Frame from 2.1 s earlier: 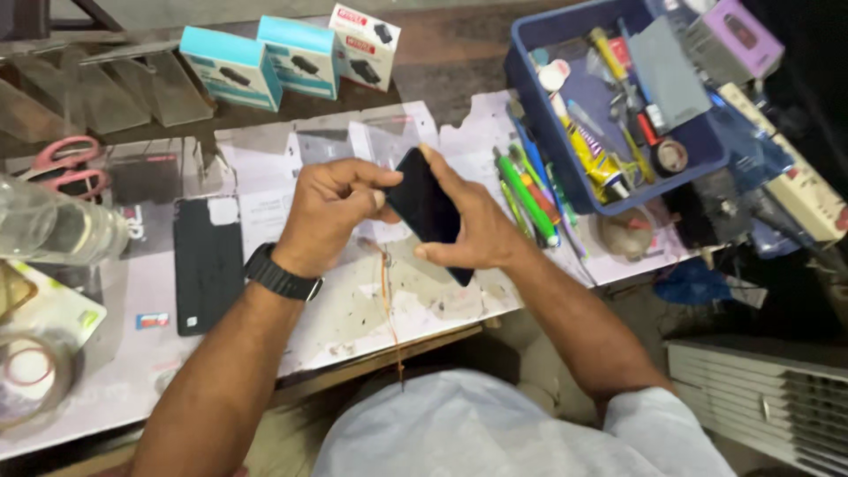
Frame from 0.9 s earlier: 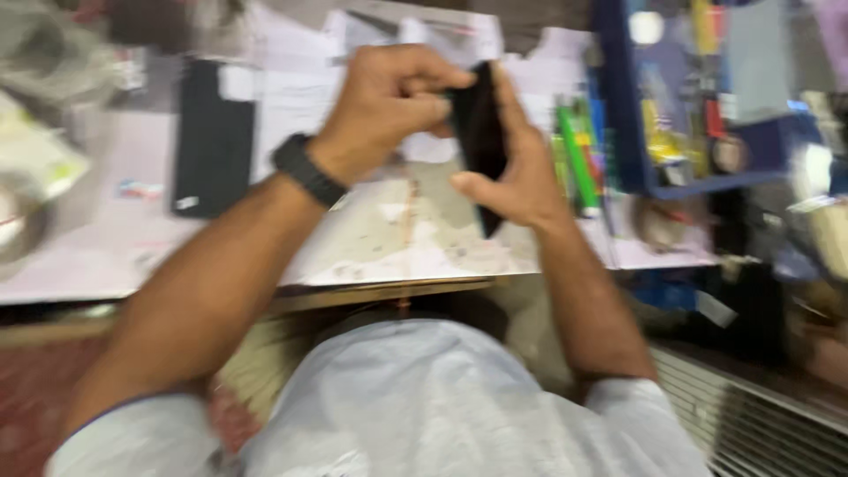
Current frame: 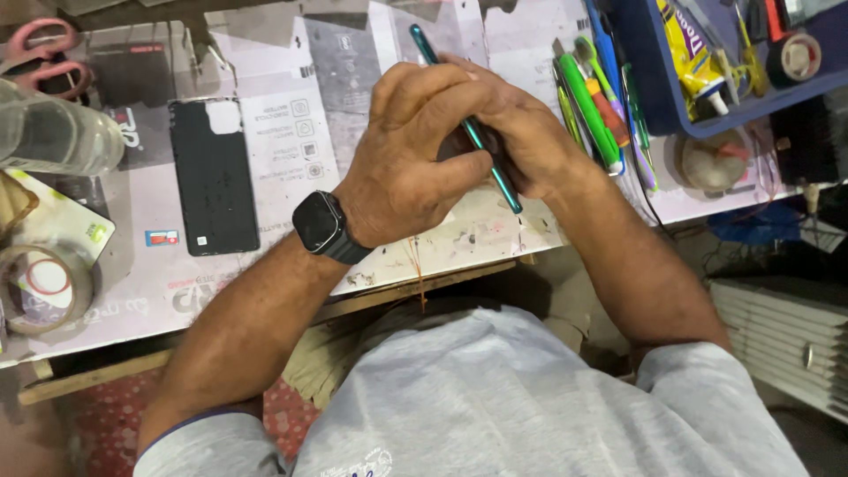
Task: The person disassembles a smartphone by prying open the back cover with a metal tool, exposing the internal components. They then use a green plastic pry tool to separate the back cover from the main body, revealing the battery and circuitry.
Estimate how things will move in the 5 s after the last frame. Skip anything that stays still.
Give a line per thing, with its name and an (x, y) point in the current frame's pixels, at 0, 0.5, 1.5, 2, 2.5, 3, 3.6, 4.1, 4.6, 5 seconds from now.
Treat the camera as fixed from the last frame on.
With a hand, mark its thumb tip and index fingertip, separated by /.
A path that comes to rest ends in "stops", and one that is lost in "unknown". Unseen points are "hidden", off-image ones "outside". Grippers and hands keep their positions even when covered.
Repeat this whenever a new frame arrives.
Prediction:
teal smartphone with exposed battery: (468, 119) (465, 132) (457, 140) (452, 100) (461, 124) (470, 133) (468, 128) (466, 131) (455, 138) (455, 140)
left hand: (481, 177)/(478, 168) (475, 171)/(490, 177) (490, 172)/(499, 174) (431, 86)/(416, 29) (425, 101)/(382, 10) (413, 108)/(390, 89) (426, 119)/(395, 102) (414, 111)/(393, 107) (410, 125)/(394, 100) (404, 125)/(396, 98)
right hand: (476, 101)/(449, 64) (478, 100)/(437, 72) (470, 109)/(427, 86) (465, 156)/(428, 118) (497, 163)/(418, 114) (477, 180)/(426, 68) (479, 182)/(428, 79) (477, 184)/(425, 79) (463, 186)/(420, 88) (461, 183)/(419, 89)

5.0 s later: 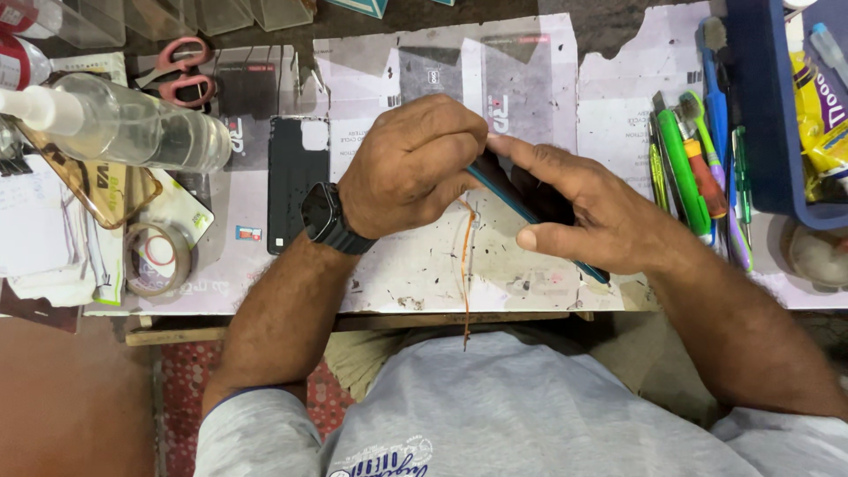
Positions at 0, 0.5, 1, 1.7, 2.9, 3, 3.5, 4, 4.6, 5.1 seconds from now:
teal smartphone with exposed battery: (525, 199) (524, 194) (527, 190) (526, 189) (525, 192) (525, 192) (539, 189) (553, 216) (550, 211) (543, 208)
left hand: (474, 176)/(469, 155) (485, 171)/(476, 146) (482, 166)/(479, 145) (498, 166)/(484, 147) (511, 184)/(493, 153) (510, 182)/(495, 152) (518, 180)/(492, 136) (491, 188)/(498, 119) (465, 197)/(514, 112) (461, 165)/(521, 104)
right hand: (524, 240)/(496, 139) (526, 233)/(500, 138) (526, 232)/(502, 138) (522, 226)/(498, 135) (521, 221)/(493, 134) (521, 221)/(493, 134) (537, 216)/(499, 138) (600, 203)/(495, 241) (622, 192)/(500, 215) (615, 188)/(495, 198)

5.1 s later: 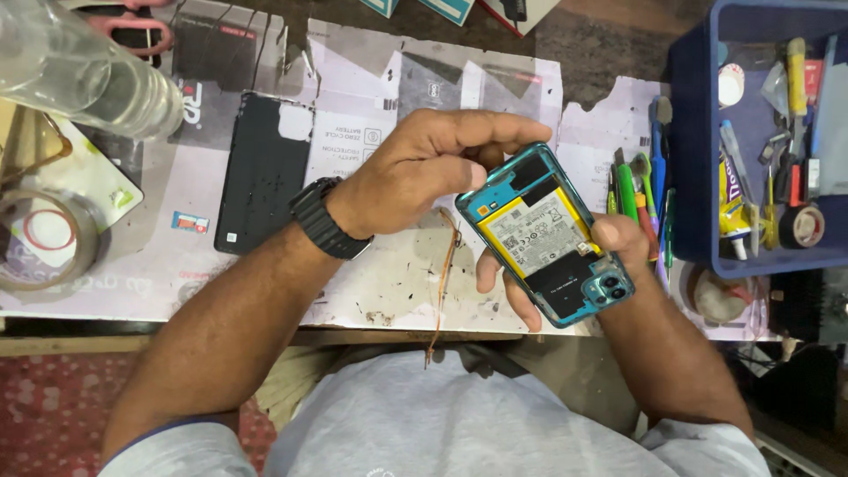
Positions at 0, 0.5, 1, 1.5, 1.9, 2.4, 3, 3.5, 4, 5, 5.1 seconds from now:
teal smartphone with exposed battery: (545, 236) (542, 236) (530, 225) (587, 170) (566, 199) (571, 229) (548, 227) (533, 222) (516, 270) (506, 228) (508, 227)
left hand: (472, 184)/(540, 138) (481, 188)/(533, 146) (505, 208)/(528, 161) (512, 200)/(512, 172) (511, 246)/(522, 227) (497, 246)/(495, 209) (471, 241)/(469, 215) (491, 292)/(498, 270) (496, 236)/(501, 185) (506, 283)/(519, 273) (496, 280)/(519, 276)
right hand: (614, 227)/(487, 221) (614, 226)/(496, 200) (603, 200)/(484, 192) (683, 210)/(538, 130) (584, 197)/(553, 144) (615, 259)/(582, 190) (562, 264)/(533, 218) (553, 229)/(517, 154) (538, 250)/(470, 214) (502, 178)/(470, 137) (504, 189)/(467, 134)

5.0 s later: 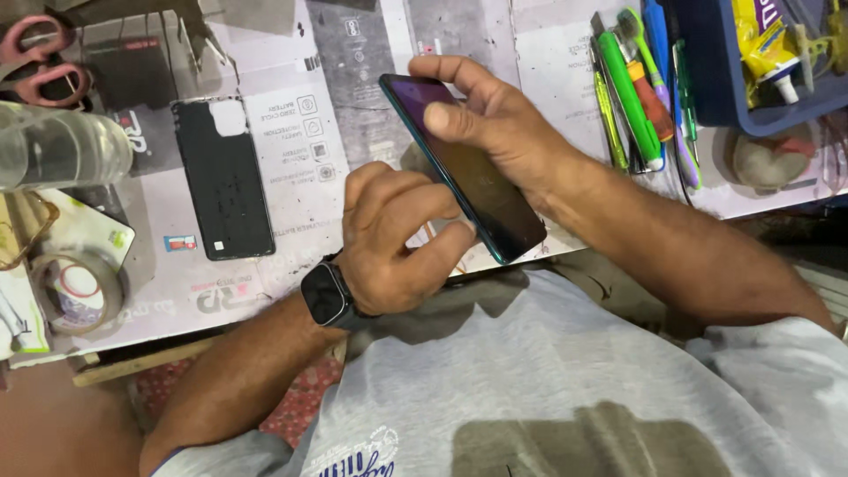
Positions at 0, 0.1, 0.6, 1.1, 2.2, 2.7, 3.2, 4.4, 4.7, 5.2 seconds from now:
teal smartphone with exposed battery: (462, 170) (460, 169) (455, 173) (455, 178) (464, 186) (463, 199) (478, 212) (486, 206) (485, 203) (487, 213)
left hand: (475, 234)/(476, 224) (464, 233)/(476, 228) (482, 238)/(491, 243) (481, 235)/(485, 248) (509, 237)/(505, 234) (517, 263)/(480, 230) (527, 264)/(460, 206) (466, 200)/(457, 207) (467, 195)/(456, 206) (474, 221)/(435, 194)
right hand: (434, 114)/(410, 66) (431, 129)/(400, 65) (433, 160)/(392, 85) (438, 162)/(397, 84) (432, 127)/(387, 104) (416, 135)/(383, 113) (429, 147)/(386, 125) (450, 113)/(392, 117) (448, 112)/(395, 121) (446, 123)/(395, 139)

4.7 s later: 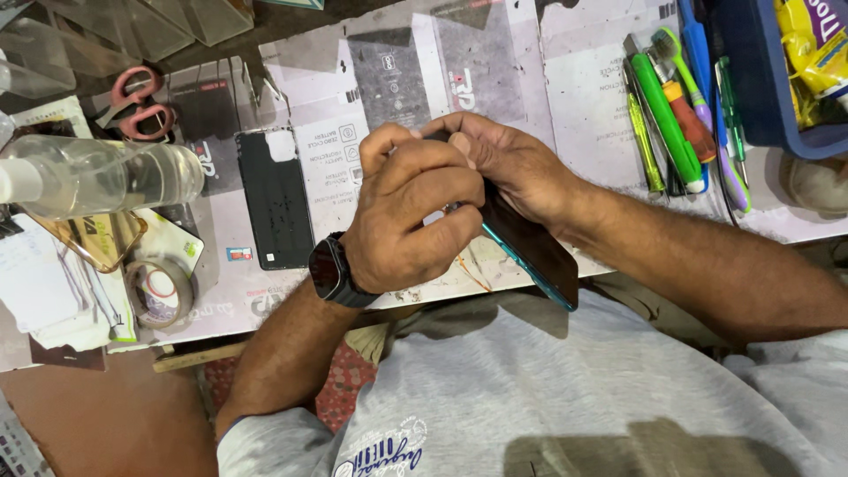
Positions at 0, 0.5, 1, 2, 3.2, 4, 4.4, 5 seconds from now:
teal smartphone with exposed battery: (501, 220) (504, 230) (498, 238) (507, 240) (506, 241) (519, 254) (517, 246) (547, 210)
left hand: (482, 213)/(470, 224) (490, 237)/(451, 212) (486, 240)/(428, 206) (457, 205)/(423, 188) (460, 209)/(422, 194) (462, 225)/(416, 207) (466, 221)/(418, 189) (466, 195)/(436, 163)
right hand: (466, 136)/(421, 142) (465, 145)/(421, 158) (457, 150)/(416, 163) (484, 188)/(412, 176) (492, 213)/(427, 159) (510, 226)/(433, 187) (508, 206)/(424, 181) (575, 134)/(508, 220)

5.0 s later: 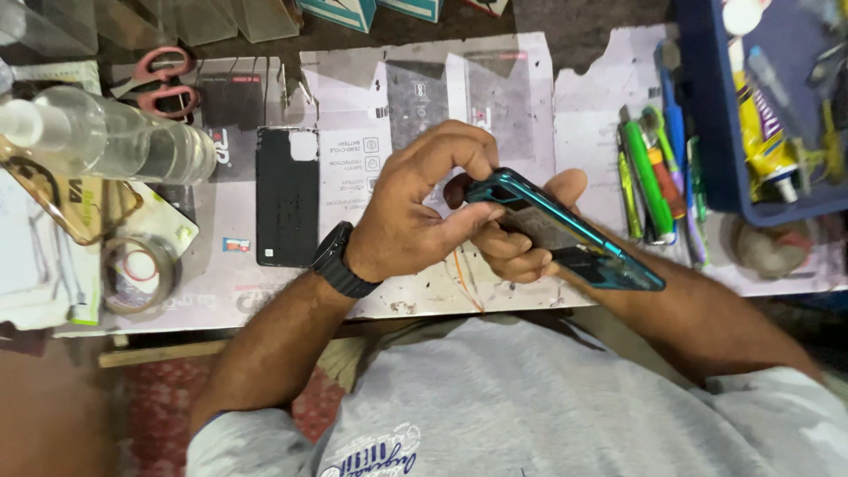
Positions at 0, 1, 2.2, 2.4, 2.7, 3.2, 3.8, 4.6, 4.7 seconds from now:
teal smartphone with exposed battery: (562, 232) (562, 245) (540, 227) (532, 221) (530, 221) (526, 219) (523, 216) (538, 214) (536, 214)
left hand: (497, 210)/(479, 177) (481, 217)/(477, 194) (514, 211)/(516, 180) (538, 248)/(535, 198) (541, 246)/(527, 202) (540, 227)/(543, 215) (576, 299)/(550, 231) (604, 292)/(586, 231) (602, 292)/(588, 230)
right hand: (586, 174)/(519, 241) (588, 186)/(486, 223) (517, 162)/(471, 206) (495, 170)/(453, 171) (496, 155)/(447, 162) (494, 158)/(461, 167) (490, 151)/(471, 165) (496, 158)/(472, 163) (495, 157)/(472, 164)

